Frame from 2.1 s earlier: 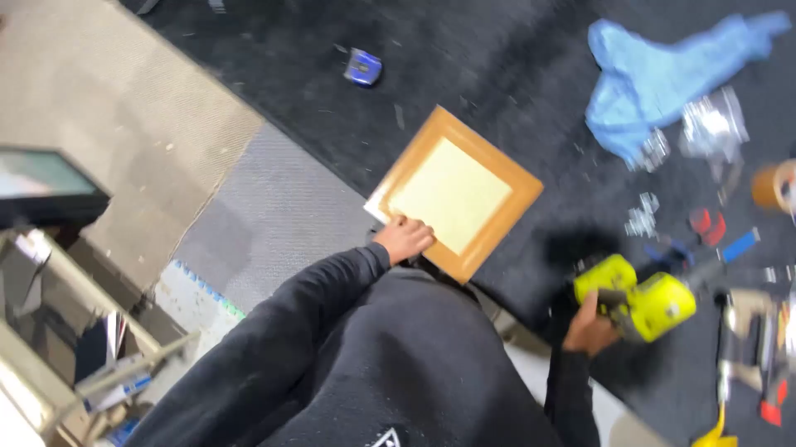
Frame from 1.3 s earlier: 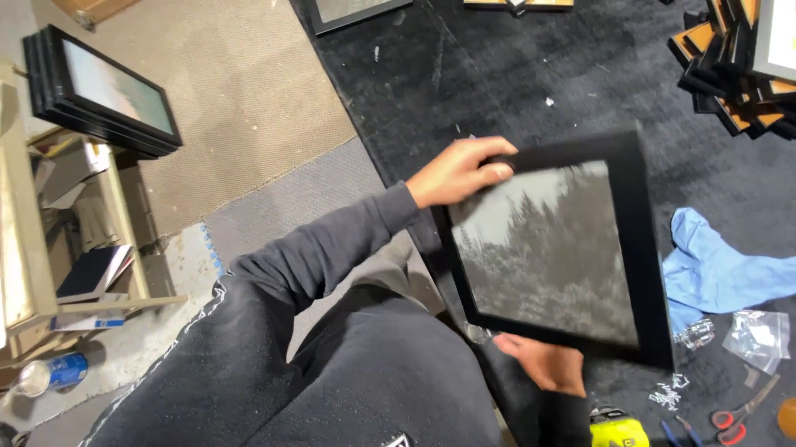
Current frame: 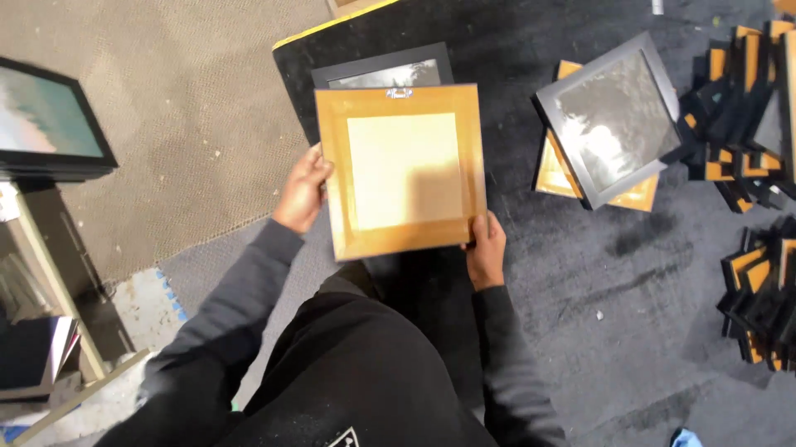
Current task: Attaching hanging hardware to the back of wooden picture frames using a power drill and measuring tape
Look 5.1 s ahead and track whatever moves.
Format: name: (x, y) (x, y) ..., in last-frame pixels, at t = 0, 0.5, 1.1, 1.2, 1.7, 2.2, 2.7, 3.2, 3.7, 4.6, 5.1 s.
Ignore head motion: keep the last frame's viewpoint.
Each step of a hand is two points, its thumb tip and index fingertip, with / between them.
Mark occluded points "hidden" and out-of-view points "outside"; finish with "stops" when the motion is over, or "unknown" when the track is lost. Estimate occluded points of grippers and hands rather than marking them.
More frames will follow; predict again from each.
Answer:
black picture frame with brown paper back: (402, 170) (392, 125) (391, 128) (395, 125) (419, 107) stops
black picture frame with brown paper back: (609, 120) (609, 120) (609, 120) (609, 120) (609, 120) (611, 127) (594, 199) (592, 401) outside outside outside
left hand: (331, 157)/(331, 135) (337, 132)/(321, 114) (339, 138)/(321, 121) (344, 136)/(325, 119) (374, 119)/(362, 101) (367, 119)/(353, 104) (432, 153)/(443, 133) (505, 303)/(520, 309) (494, 374)/(506, 379) outside outside/(563, 421)
right hand: (479, 218)/(473, 211) (463, 162)/(474, 148) (467, 158)/(477, 143) (472, 155)/(481, 141) (519, 142)/(523, 129) (597, 200)/(597, 210) (581, 286)/(577, 288) outside outside outside outside

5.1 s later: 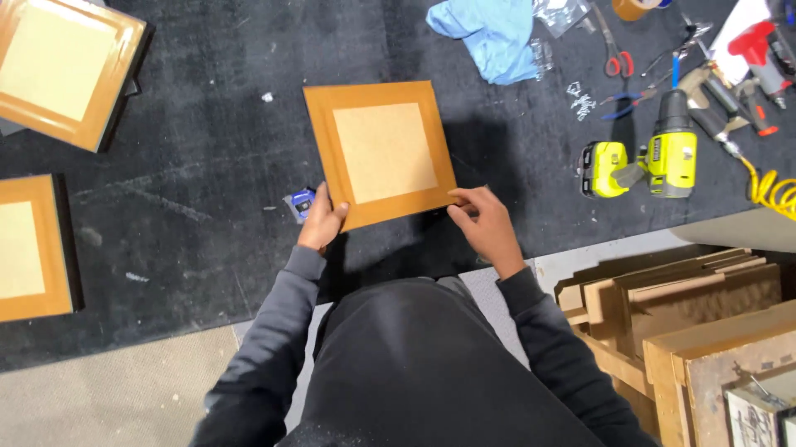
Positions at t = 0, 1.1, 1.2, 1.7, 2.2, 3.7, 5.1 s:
black picture frame with brown paper back: (382, 153) (436, 167) (436, 164) (445, 155) stops
blue tape measure: (301, 204) (312, 206) (312, 209) (423, 229) (443, 260) (397, 233) (400, 242)
left hand: (350, 201)/(334, 176) (323, 211)/(296, 191) (329, 213)/(297, 199) (413, 227)/(410, 217) (454, 260)/(440, 229) (406, 235)/(408, 243) (409, 244)/(411, 253)
right hand: (450, 206)/(453, 193) (471, 142)/(477, 112) (470, 139)/(475, 110) (435, 215)/(425, 220) (447, 242)/(434, 234) (478, 203)/(480, 199) (471, 217)/(470, 219)

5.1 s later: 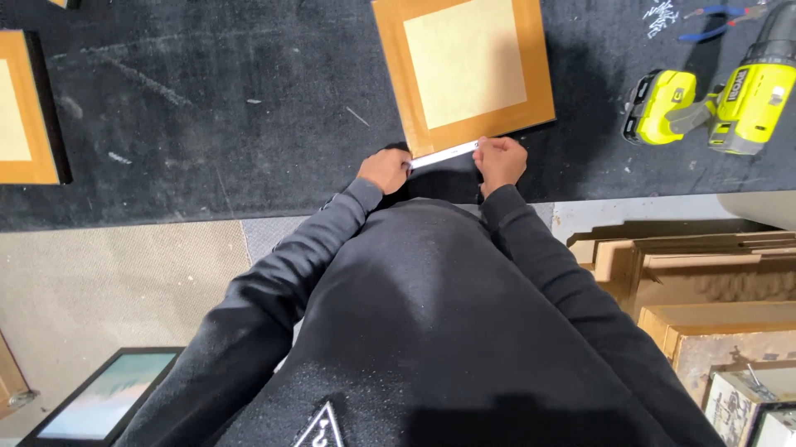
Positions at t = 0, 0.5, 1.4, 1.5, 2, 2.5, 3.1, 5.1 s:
blue tape measure: (398, 161) (359, 161) (326, 107) stops
small metal sawtooth hanger: hidden hidden hidden hidden outside (483, 139) (481, 135) hidden
left hand: (406, 164)/(408, 175) (376, 156)/(372, 164) (376, 135)/(371, 105) (400, 169)/(400, 145) (411, 192)/(417, 176) (455, 147)/(452, 119) (474, 143)/(469, 133) (633, 18)/outside
right hand: (482, 143)/(480, 145) (515, 157)/(507, 155) (611, 8)/outside outside outside (491, 136)/(492, 126) (491, 137)/(492, 125) (689, 99)/(717, 96)

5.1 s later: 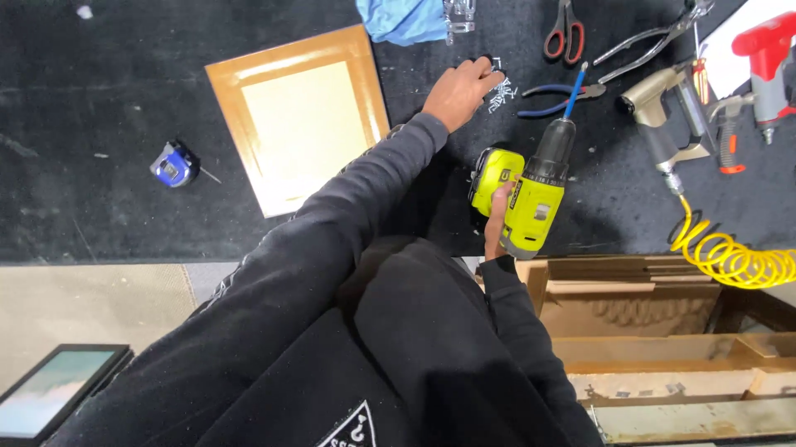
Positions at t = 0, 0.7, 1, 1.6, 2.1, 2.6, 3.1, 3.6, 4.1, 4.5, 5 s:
lime green cordless drill: (529, 199) (522, 205) (522, 206) (521, 200) (517, 214) (482, 239) (475, 246) (449, 232) (375, 205) (354, 214) (342, 219)
small silver screw: hidden hidden hidden (427, 146) (378, 176) (357, 198) (348, 214) (332, 204) (339, 188) (340, 188) hidden
left hand: (475, 93)/(495, 77) (467, 93)/(487, 88) (464, 98)/(479, 97) (422, 142)/(428, 136) (379, 175)/(381, 171) (348, 197)/(348, 184) (344, 208)/(343, 198) (333, 200)/(334, 194) (327, 193)/(345, 182) (333, 190)/(351, 182) (321, 183)/(329, 172)
right hand: (506, 187)/(535, 184) (493, 194)/(514, 187) (494, 193)/(513, 189) (495, 194)/(516, 188) (476, 232)/(490, 210) (462, 267)/(469, 244) (457, 272)/(465, 250) (427, 264)/(446, 237) (367, 238)/(390, 210) (347, 245)/(375, 216) (336, 252)/(365, 222)

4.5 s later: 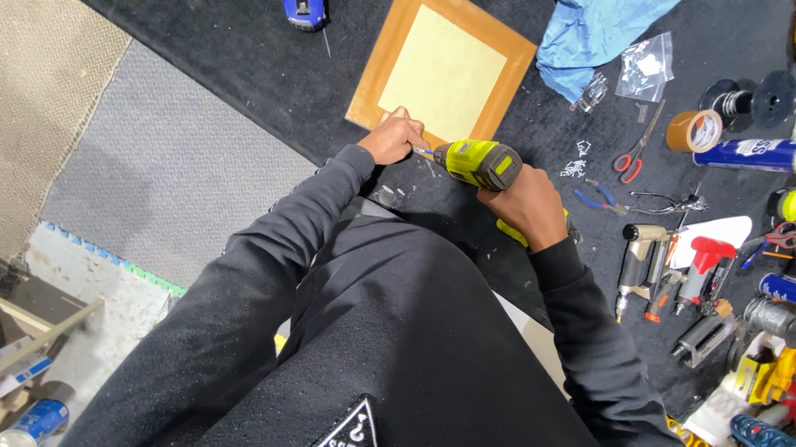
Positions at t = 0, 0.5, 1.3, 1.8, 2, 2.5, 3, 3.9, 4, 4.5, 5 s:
lime green cordless drill: (483, 168) (469, 164) (464, 162) (461, 160) (462, 159) (461, 158) (473, 162) (513, 211) (511, 211) (504, 212) (500, 203)
left hand: (406, 145)/(430, 150) (413, 130)/(428, 128) (419, 145)/(417, 127) (416, 139)/(413, 131) (416, 139)/(412, 131) (415, 139)/(412, 132) (413, 134)/(412, 128) (396, 132)/(408, 135) (400, 129)/(413, 132) (407, 130)/(419, 136) (415, 126)/(417, 132)
right hand: (476, 185)/(499, 181) (463, 184)/(487, 180) (456, 180)/(484, 171) (466, 185)/(480, 172) (466, 184)/(481, 171) (465, 184)/(483, 172) (478, 187)/(501, 171) (482, 231)/(496, 228) (478, 227)/(492, 234) (483, 233)/(495, 227) (482, 224)/(495, 206)

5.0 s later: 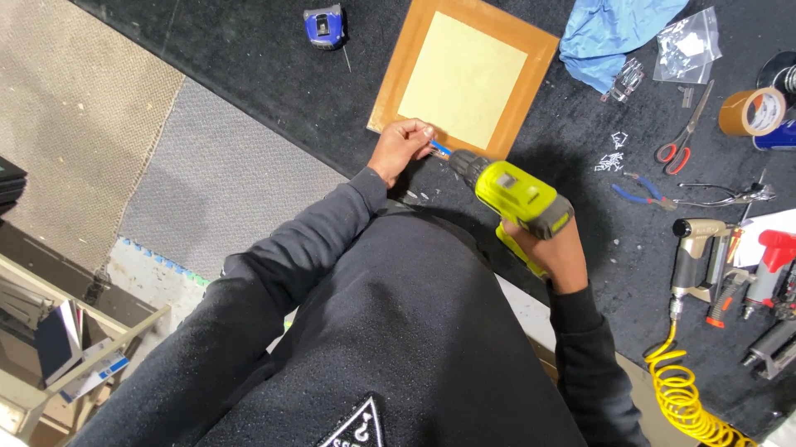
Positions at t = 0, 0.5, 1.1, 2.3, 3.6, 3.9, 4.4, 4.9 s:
lime green cordless drill: (517, 201) (478, 151) (464, 143) (454, 135) (451, 138) (451, 138) (454, 140) (567, 169)
left hand: (432, 129)/(434, 135) (414, 141)/(436, 139) (416, 143)/(438, 141) (413, 90)/(444, 82) (459, 107)/(494, 99) (457, 109)/(493, 99) (461, 112)/(494, 102) (424, 153)/(441, 138)
right hand: (499, 223)/(513, 205) (473, 176)/(505, 162) (458, 170)/(495, 154) (455, 164)/(482, 146) (459, 157)/(486, 152) (460, 157)/(487, 154) (461, 158)/(489, 151) (537, 188)/(557, 181)

